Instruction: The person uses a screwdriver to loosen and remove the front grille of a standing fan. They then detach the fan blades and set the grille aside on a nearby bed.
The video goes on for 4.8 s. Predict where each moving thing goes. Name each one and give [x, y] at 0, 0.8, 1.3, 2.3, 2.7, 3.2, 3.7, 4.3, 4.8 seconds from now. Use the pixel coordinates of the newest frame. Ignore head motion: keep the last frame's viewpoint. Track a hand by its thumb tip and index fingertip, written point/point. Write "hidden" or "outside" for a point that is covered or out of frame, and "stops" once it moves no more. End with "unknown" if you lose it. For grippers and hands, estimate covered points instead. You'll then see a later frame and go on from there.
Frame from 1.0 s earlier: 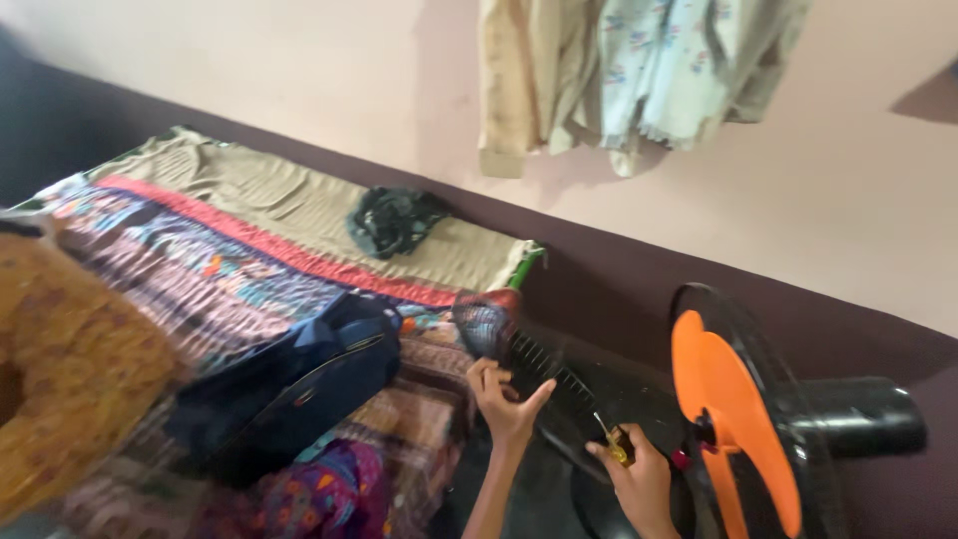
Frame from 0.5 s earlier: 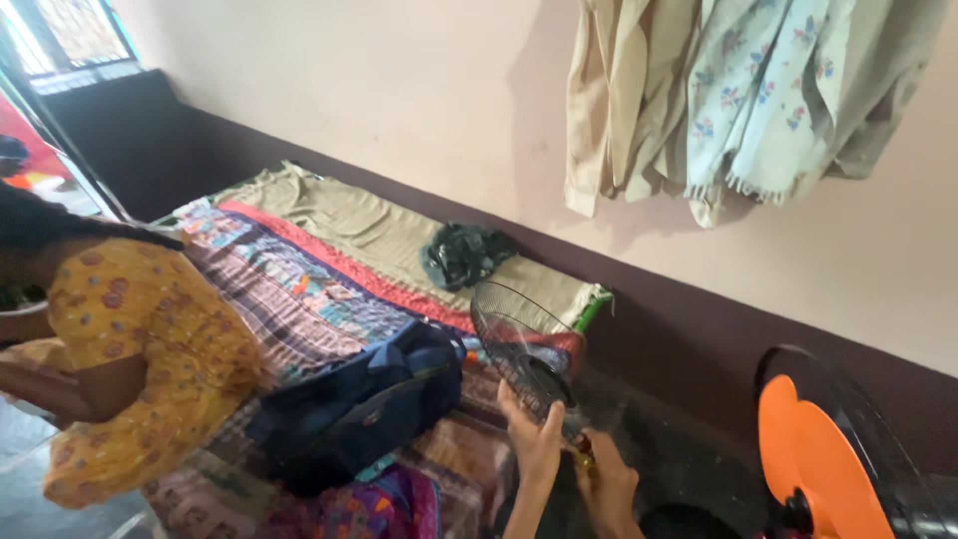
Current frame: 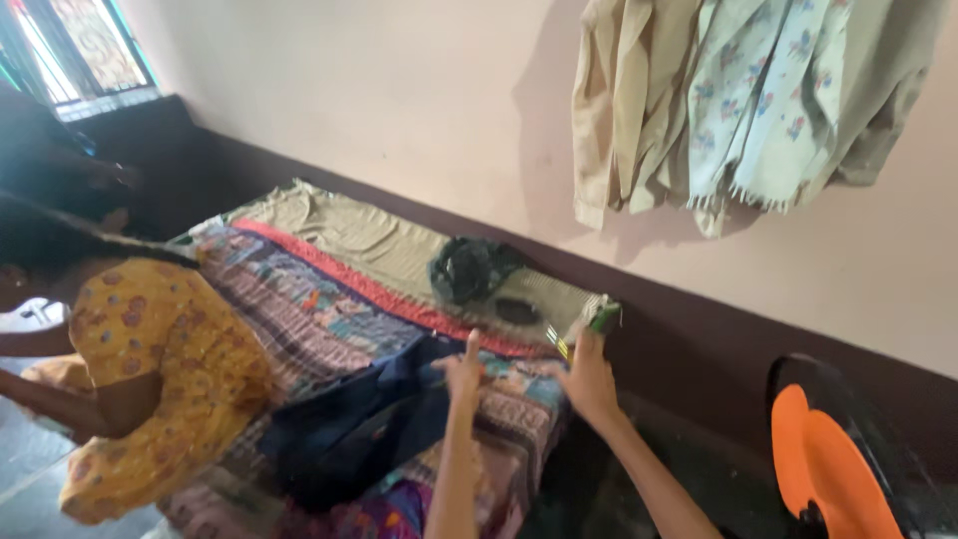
round wire front fan grille: [515, 311] [520, 330] stops
yellow-handled screwdriver: [561, 346] [727, 528] outside outside outside outside outside outside outside
thin black grille rim ring: [846, 452] [846, 452] [909, 509] outside [618, 364] [509, 278] [514, 332] stops
black standing fan with orange blades: [853, 467] [853, 467] [853, 467] [853, 467] [853, 467] [853, 467] [853, 467] [853, 467] outside
left hand: [482, 347]/[437, 343] [633, 422]/[627, 408] [868, 529]/[925, 502] [730, 464]/[748, 433] [531, 273]/[517, 264] [462, 328]/[435, 349] [538, 404]/[522, 404] [730, 362]/[736, 325] [728, 400]/[749, 390]
right hand: [546, 365]/[579, 330] [705, 527]/[704, 526] outside outside outside outside outside outside outside

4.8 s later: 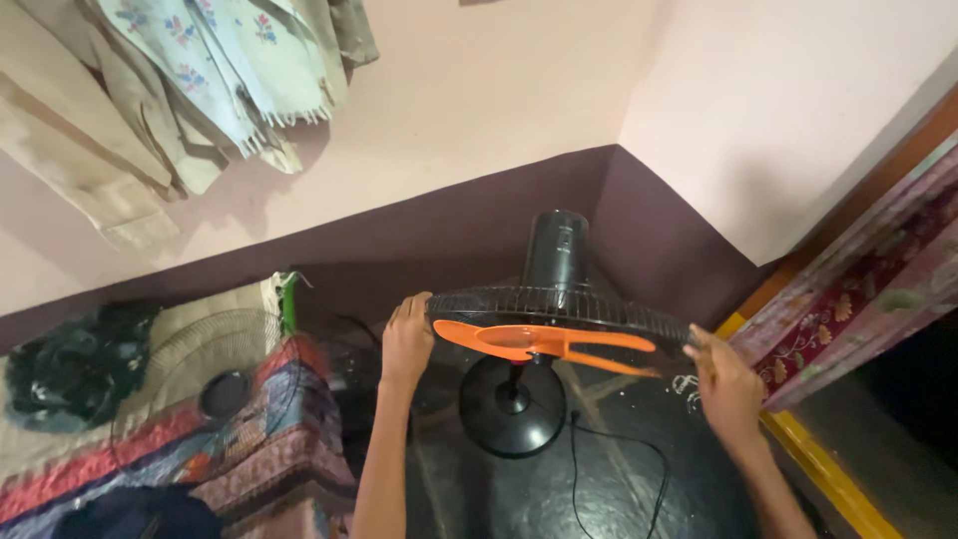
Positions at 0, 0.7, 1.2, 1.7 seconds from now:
yellow-handled screwdriver: [700, 359] [703, 247] hidden hidden
black standing fan with orange blades: [549, 322] [583, 326] [599, 342] [562, 335]
left hand: [420, 314]/[427, 294] [488, 409]/[476, 386] [456, 391]/[448, 370] [402, 340]/[399, 337]
right hand: [697, 348]/[698, 329] [698, 248]/[684, 224] [716, 305]/[711, 289] [675, 352]/[680, 334]

